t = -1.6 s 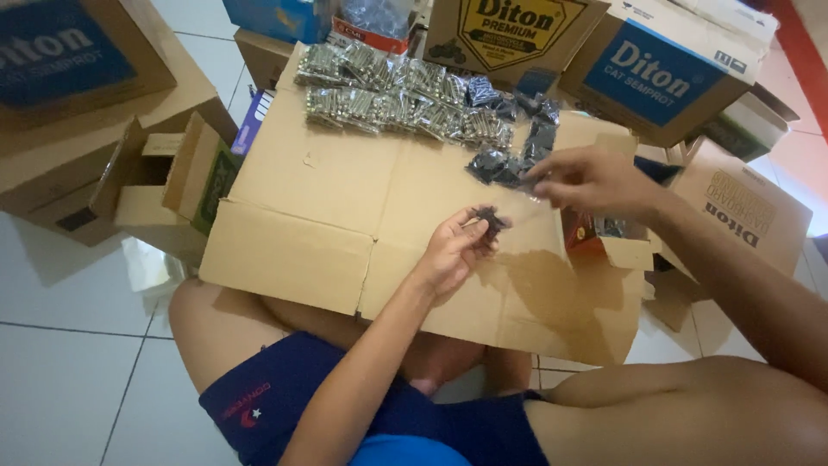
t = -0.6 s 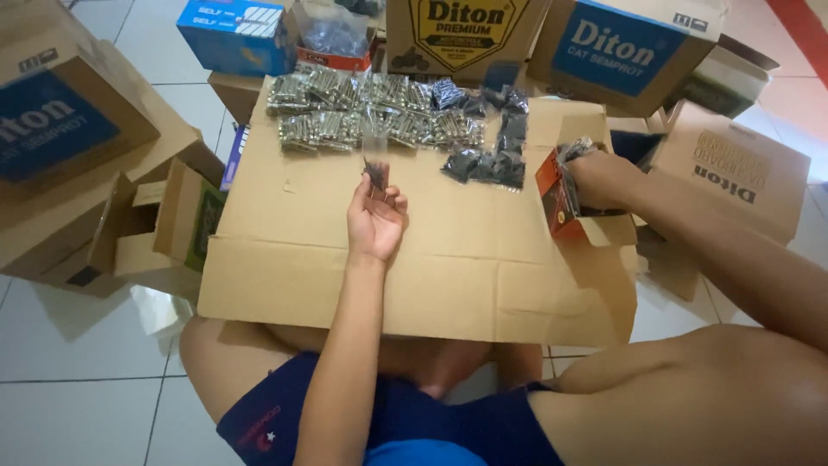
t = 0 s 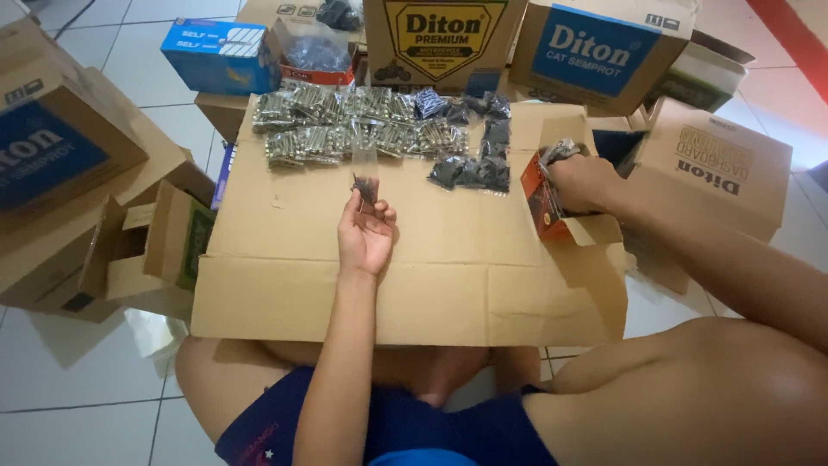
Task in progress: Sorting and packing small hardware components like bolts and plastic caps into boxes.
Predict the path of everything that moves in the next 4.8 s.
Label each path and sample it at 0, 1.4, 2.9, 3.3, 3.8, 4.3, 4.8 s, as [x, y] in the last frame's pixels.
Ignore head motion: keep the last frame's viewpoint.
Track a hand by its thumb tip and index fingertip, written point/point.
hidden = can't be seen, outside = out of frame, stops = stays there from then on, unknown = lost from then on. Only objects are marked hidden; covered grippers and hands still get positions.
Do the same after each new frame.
small clear bag of black screws: [366, 184] [468, 221] [465, 225] [364, 195] [352, 194] [355, 195] [406, 208]
left hand: [354, 191]/[361, 183] [456, 227]/[468, 216] [461, 229]/[467, 214] [356, 202]/[358, 197] [341, 200]/[348, 189] [345, 204]/[352, 190] [401, 211]/[404, 201]
right hand: [558, 186]/[561, 187] [507, 184]/[495, 186] [484, 209]/[475, 210] [565, 182]/[569, 179] [563, 195]/[568, 192] [563, 194]/[567, 192] [572, 157]/[569, 152]

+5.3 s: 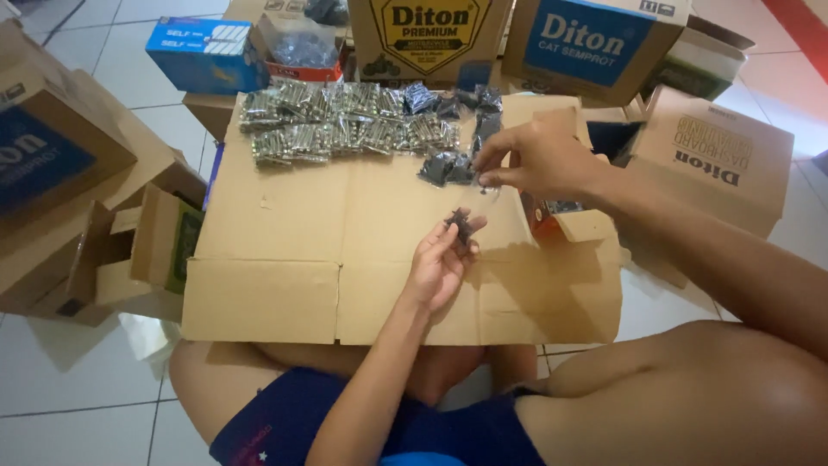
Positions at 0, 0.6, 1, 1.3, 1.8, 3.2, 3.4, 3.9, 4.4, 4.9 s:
small clear bag of black screws: [463, 220] [459, 220] [459, 221] [450, 215] [382, 199] [396, 205] [459, 222] stops
left hand: [452, 226]/[463, 209] [455, 228]/[462, 213] [449, 227]/[461, 215] [448, 225]/[454, 209] [375, 206]/[382, 196] [394, 211]/[400, 195] [460, 228]/[465, 209] [463, 230]/[467, 213] stops
right hand: [492, 183]/[479, 171] [483, 218]/[473, 209] [480, 196]/[480, 204] [504, 158]/[507, 154] [561, 183]/[552, 177] [553, 151]/[561, 149] [486, 147]/[485, 146] [496, 162]/[501, 156] [479, 194]/[482, 197] [481, 204]/[476, 202]

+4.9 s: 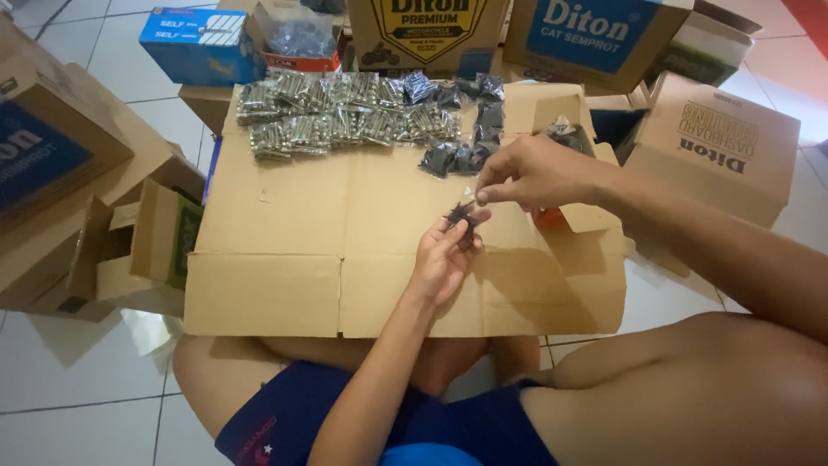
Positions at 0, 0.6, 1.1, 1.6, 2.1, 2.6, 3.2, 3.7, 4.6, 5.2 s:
small clear bag of black screws: [463, 212] [456, 210] [323, 185] [333, 183] [333, 185] [402, 193] [451, 202] [455, 204] [324, 188] [335, 187]
left hand: [464, 221]/[470, 209] [451, 220]/[460, 210] [319, 194]/[325, 179] [328, 194]/[336, 178] [332, 197]/[340, 183] [399, 205]/[407, 188] [447, 212]/[452, 195] [451, 212]/[458, 202] [315, 194]/[324, 182] [328, 197]/[336, 186]
right hand: [487, 195]/[481, 194] [477, 176]/[471, 172] [561, 170]/[563, 159] [566, 175]/[572, 170] [564, 175]/[570, 170] [564, 132]/[573, 126] [477, 172]/[470, 171] [478, 191]/[467, 184] [571, 159]/[582, 150] [564, 174]/[570, 173]

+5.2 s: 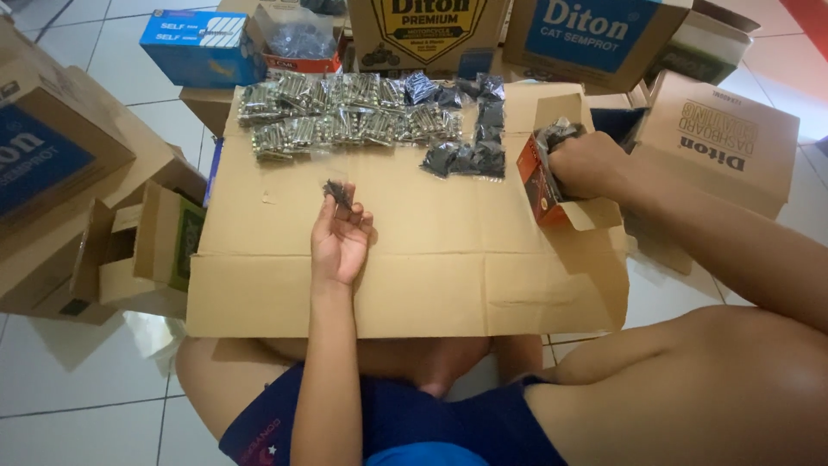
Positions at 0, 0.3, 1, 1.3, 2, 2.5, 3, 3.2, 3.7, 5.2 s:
small clear bag of black screws: [336, 189] [337, 190] [339, 189] [373, 193] [462, 203] [467, 203] [468, 205] [467, 204] [469, 204] [377, 185]
left hand: [330, 199]/[338, 188] [329, 198]/[338, 190] [333, 198]/[340, 189] [369, 202]/[378, 187] [457, 207]/[463, 201] [462, 207]/[464, 206] [461, 211]/[465, 206] [461, 209]/[465, 205] [463, 211]/[467, 204] [366, 187]/[374, 179]
right hand: [565, 174]/[571, 173] [562, 179]/[571, 175] [567, 176]/[570, 170] [547, 119]/[545, 111] [497, 156]/[503, 149] [490, 183]/[486, 180] [508, 166]/[497, 159] [493, 175]/[485, 175] [498, 171]/[496, 171] [548, 150]/[545, 143]

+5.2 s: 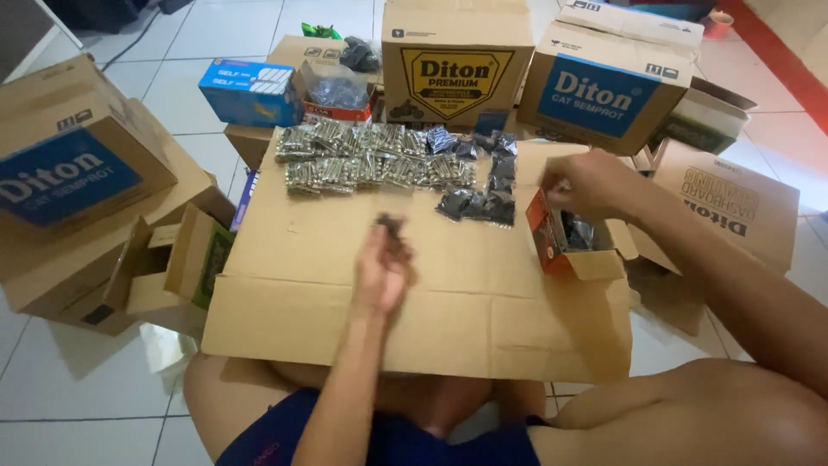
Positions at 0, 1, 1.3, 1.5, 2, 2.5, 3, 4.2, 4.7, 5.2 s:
small clear bag of black screws: [389, 221] [316, 224] [314, 226] [320, 227] [427, 223] [470, 231] [469, 233] [330, 220] [346, 219] [352, 215]
left hand: [379, 223]/[387, 215] [307, 234]/[311, 218] [306, 234]/[311, 220] [310, 234]/[317, 223] [419, 226]/[423, 220] [468, 237]/[471, 227] [467, 239]/[469, 227] [322, 228]/[329, 218] [338, 227]/[347, 214] [344, 225]/[351, 215]
right hand: [549, 198]/[547, 191] [560, 226]/[563, 219] [562, 225]/[563, 218] [565, 223]/[564, 217] [569, 189]/[571, 186] [506, 206]/[503, 204] [505, 213]/[499, 213] [559, 213]/[553, 202] [564, 210]/[568, 216] [571, 209]/[574, 217]

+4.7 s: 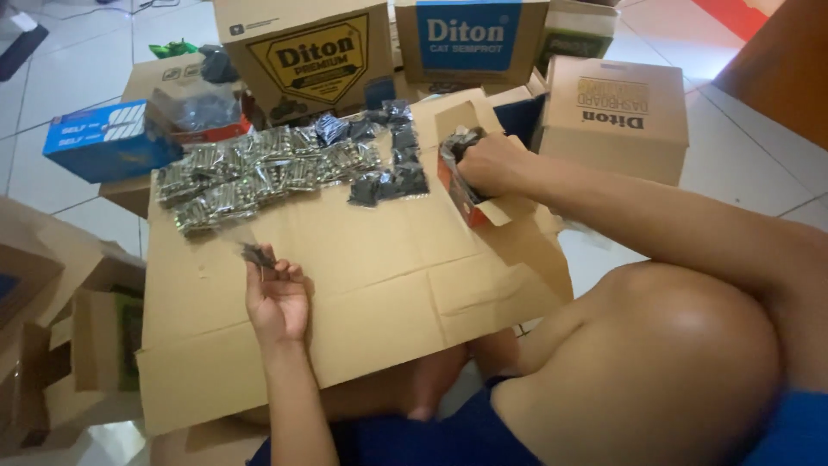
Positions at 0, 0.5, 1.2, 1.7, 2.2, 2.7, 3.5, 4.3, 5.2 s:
small clear bag of black screws: [255, 252] [260, 246] [373, 232] [374, 230] [371, 231] [371, 232] [369, 237] [233, 259] [243, 256]
left hand: [249, 264]/[254, 247] [255, 260]/[258, 246] [370, 244]/[371, 225] [369, 243]/[371, 224] [366, 242]/[372, 225] [368, 241]/[368, 226] [368, 242]/[365, 221] [225, 272]/[230, 259] [233, 266]/[236, 258]
right hand: [478, 171]/[484, 176] [483, 169]/[489, 176] [415, 144]/[407, 143] [389, 210]/[392, 201] [389, 213]/[374, 204] [383, 228]/[368, 219] [379, 218]/[371, 220] [477, 183]/[478, 175] [480, 188]/[480, 180]

